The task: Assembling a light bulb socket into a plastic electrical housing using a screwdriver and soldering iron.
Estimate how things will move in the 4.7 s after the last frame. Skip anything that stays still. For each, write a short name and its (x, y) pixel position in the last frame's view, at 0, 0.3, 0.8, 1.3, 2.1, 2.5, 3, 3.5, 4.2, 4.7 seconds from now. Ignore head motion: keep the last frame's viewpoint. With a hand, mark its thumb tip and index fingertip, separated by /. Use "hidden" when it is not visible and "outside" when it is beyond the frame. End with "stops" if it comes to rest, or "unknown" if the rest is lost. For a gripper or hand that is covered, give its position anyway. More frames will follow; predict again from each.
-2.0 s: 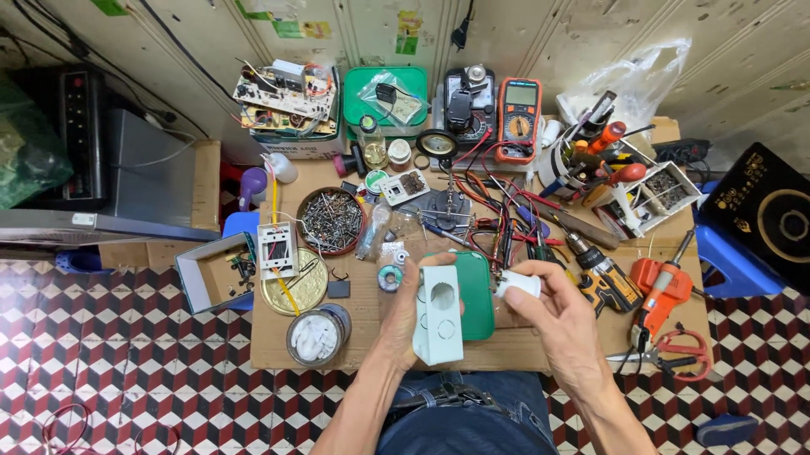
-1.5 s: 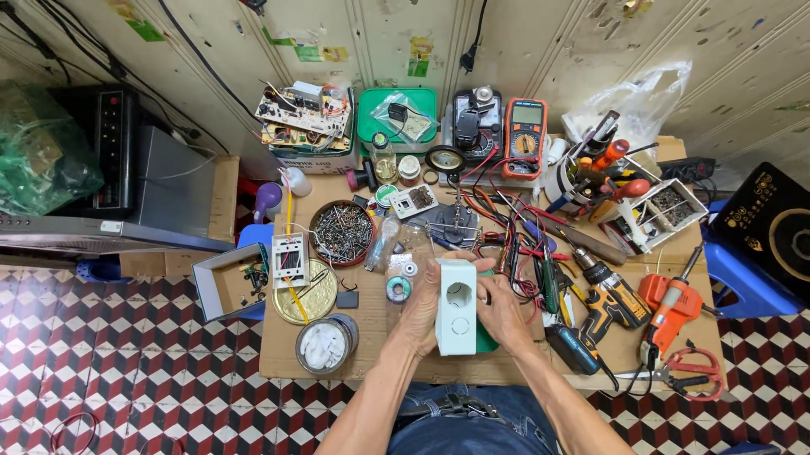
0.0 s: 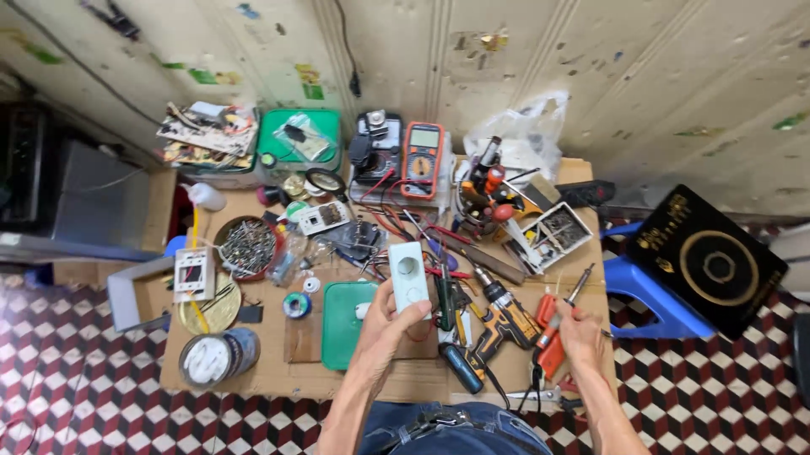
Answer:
pale green plastic electrical box: (409, 279) (401, 277) (374, 301) (354, 315) (371, 334) (383, 332) (330, 309) (318, 319) stops
orange and grey soldering iron: (561, 315) (575, 324) (514, 316) (431, 339) (396, 294) (390, 289) (429, 371) (401, 372) (404, 365) (399, 372)
left hand: (424, 306)/(409, 277) (413, 300)/(402, 274) (382, 323)/(380, 292) (358, 336)/(352, 307) (307, 316)/(362, 308) (360, 315)/(387, 315) (295, 321)/(329, 306) (283, 335)/(315, 315) (295, 335)/(318, 311) (290, 333)/(313, 312)
right hand: (557, 303)/(565, 314) (563, 321)/(574, 325) (524, 332)/(518, 314) (440, 351)/(437, 337) (399, 317)/(404, 303) (392, 315)/(396, 292) (440, 378)/(445, 357) (419, 385)/(422, 353) (424, 378)/(418, 340) (419, 382)/(417, 351)

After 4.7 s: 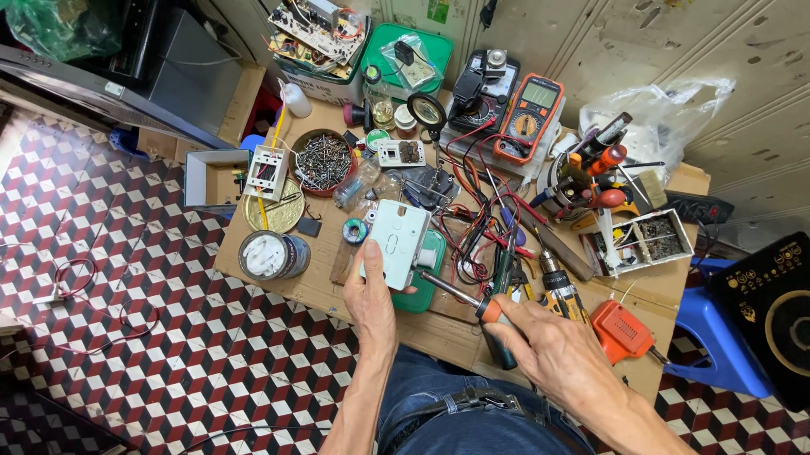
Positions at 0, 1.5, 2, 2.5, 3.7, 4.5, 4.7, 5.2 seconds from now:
pale green plastic electrical box: (396, 244) (399, 246) (401, 246) (404, 246) (414, 251) (414, 246) stops
orange and grey soldering iron: (490, 311) (490, 306) (491, 305) (490, 301) (526, 307) (507, 319) (504, 319) (496, 320)
left hand: (369, 248)/(387, 235) (372, 249)/(386, 233) (374, 248)/(388, 234) (379, 248)/(397, 240) (382, 245)/(409, 251) (377, 241)/(409, 254) (381, 239)/(406, 247) (388, 237)/(407, 239)
right hand: (497, 330)/(497, 299) (495, 324)/(492, 295) (496, 323)/(492, 294) (497, 321)/(496, 296) (536, 331)/(537, 298) (507, 326)/(512, 310) (504, 325)/(510, 317) (499, 324)/(493, 333)

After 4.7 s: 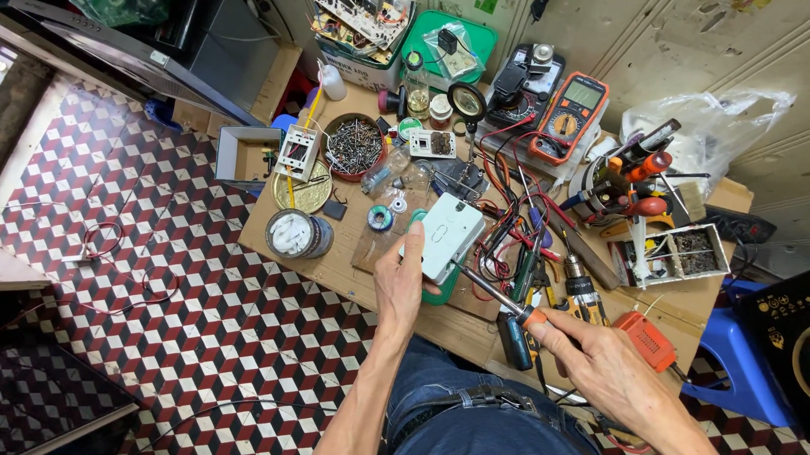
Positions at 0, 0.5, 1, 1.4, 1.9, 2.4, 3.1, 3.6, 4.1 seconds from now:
pale green plastic electrical box: (445, 236) (449, 233) (456, 228) (459, 231) (462, 230) (464, 228) (463, 228) (457, 230) (451, 234)
orange and grey soldering iron: (532, 318) (522, 319) (525, 316) (525, 315) (523, 319) (528, 312) (520, 314) (524, 304) (552, 293)
left hand: (414, 228)/(436, 238) (421, 226)/(438, 230) (427, 220)/(445, 227) (433, 222)/(440, 224) (436, 223)/(441, 222) (442, 220)/(442, 218) (439, 222)/(440, 219) (435, 221)/(435, 225) (421, 233)/(447, 248)
right hand: (532, 324)/(536, 318) (526, 323)/(517, 332) (530, 320)/(521, 318) (532, 322)/(526, 316) (529, 325)/(513, 334) (528, 315)/(527, 304) (528, 321)/(523, 315) (529, 311)/(530, 299) (552, 308)/(557, 291)

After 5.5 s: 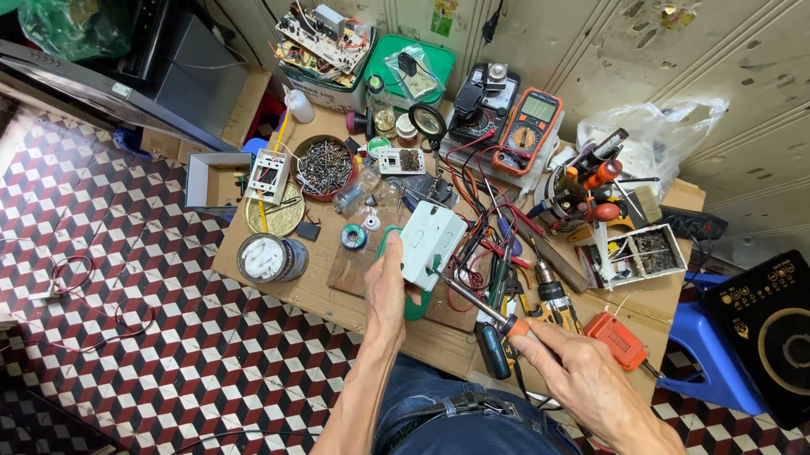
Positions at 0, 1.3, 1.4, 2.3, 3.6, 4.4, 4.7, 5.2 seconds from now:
orange and grey soldering iron: (515, 327) (515, 257) (486, 258) (535, 314) (502, 332) (494, 329) (494, 328) (510, 321)
left hand: (390, 236)/(420, 264) (407, 250)/(441, 247) (412, 255)/(449, 249) (412, 239)/(408, 227) (437, 266)/(399, 220) (432, 263)/(392, 218) (432, 258)/(393, 214) (416, 250)/(398, 229)
right hand: (522, 343)/(520, 325) (491, 285)/(493, 276) (465, 285)/(468, 270) (537, 326)/(528, 324) (515, 335)/(499, 342) (515, 343)/(515, 381) (513, 339)/(513, 377) (517, 325)/(499, 334)

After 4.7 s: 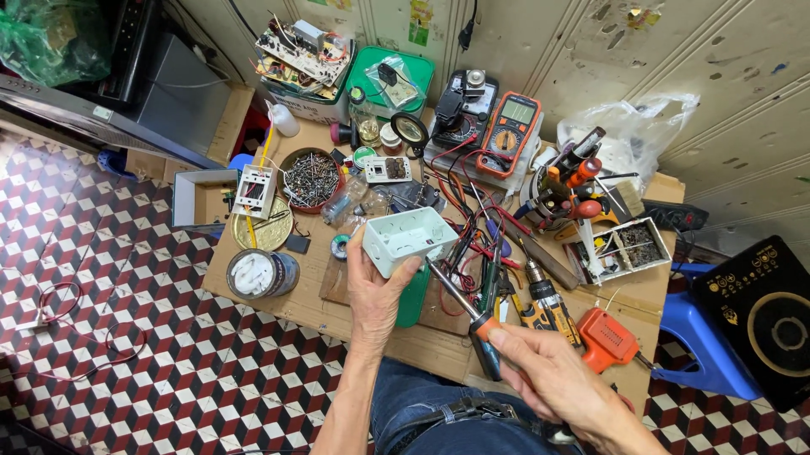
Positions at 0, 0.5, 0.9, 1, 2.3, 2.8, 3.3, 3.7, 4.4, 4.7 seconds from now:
pale green plastic electrical box: (410, 241) (411, 247) (405, 250) (403, 248) (405, 254) (400, 253) (378, 255) (396, 287) (363, 275) (357, 268)
orange and grey soldering iron: (483, 327) (497, 320) (536, 313) (534, 311) (496, 318) (487, 326) (488, 312) (639, 337) (613, 329) (617, 335)
left hand: (418, 263)/(377, 221) (402, 255)/(384, 236) (379, 250)/(387, 241) (378, 251)/(384, 239) (430, 268)/(385, 232) (425, 267)/(377, 232) (402, 252)/(360, 233) (387, 269)/(382, 271) (340, 251)/(354, 249) (332, 240)/(366, 245)
right hand: (502, 337)/(505, 375) (505, 323)/(488, 334) (539, 317)/(530, 324) (537, 319)/(535, 311) (503, 324)/(496, 319) (492, 329)/(483, 348) (491, 331)/(497, 299) (629, 341)/(625, 347) (605, 322)/(620, 338) (437, 294)/(445, 264)

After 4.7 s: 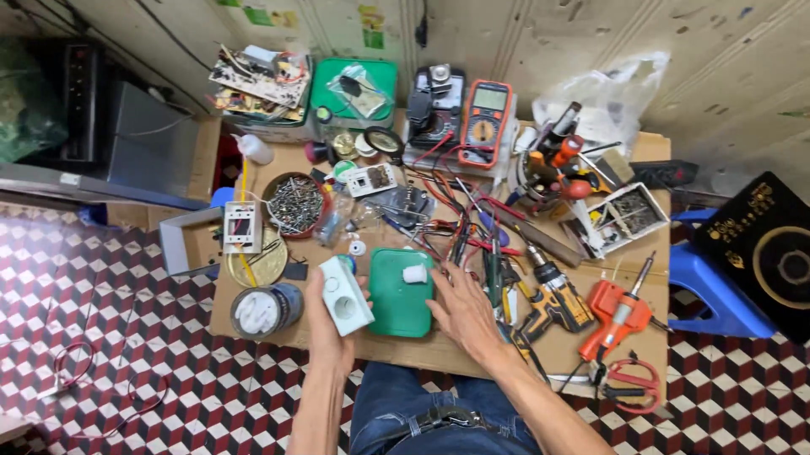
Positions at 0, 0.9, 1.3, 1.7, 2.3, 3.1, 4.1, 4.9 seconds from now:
pale green plastic electrical box: (344, 294) (342, 242) (345, 239) (342, 237) (336, 235) (321, 222) (346, 276) (340, 278)
white light bulb socket: (415, 274) (371, 273) (367, 270) (373, 269) (373, 270) (374, 254) (387, 273) (385, 273)
left hand: (313, 272)/(349, 268) (348, 229)/(349, 209) (360, 231)/(350, 200) (362, 231)/(347, 198) (359, 237)/(338, 197) (327, 231)/(313, 186) (351, 279)/(379, 240) (348, 285)/(370, 231)
right hand: (431, 303)/(434, 271) (359, 292)/(371, 261) (361, 286)/(365, 258) (363, 285)/(369, 259) (356, 280)/(367, 258) (356, 268)/(369, 246) (384, 292)/(382, 254) (375, 287)/(381, 254)

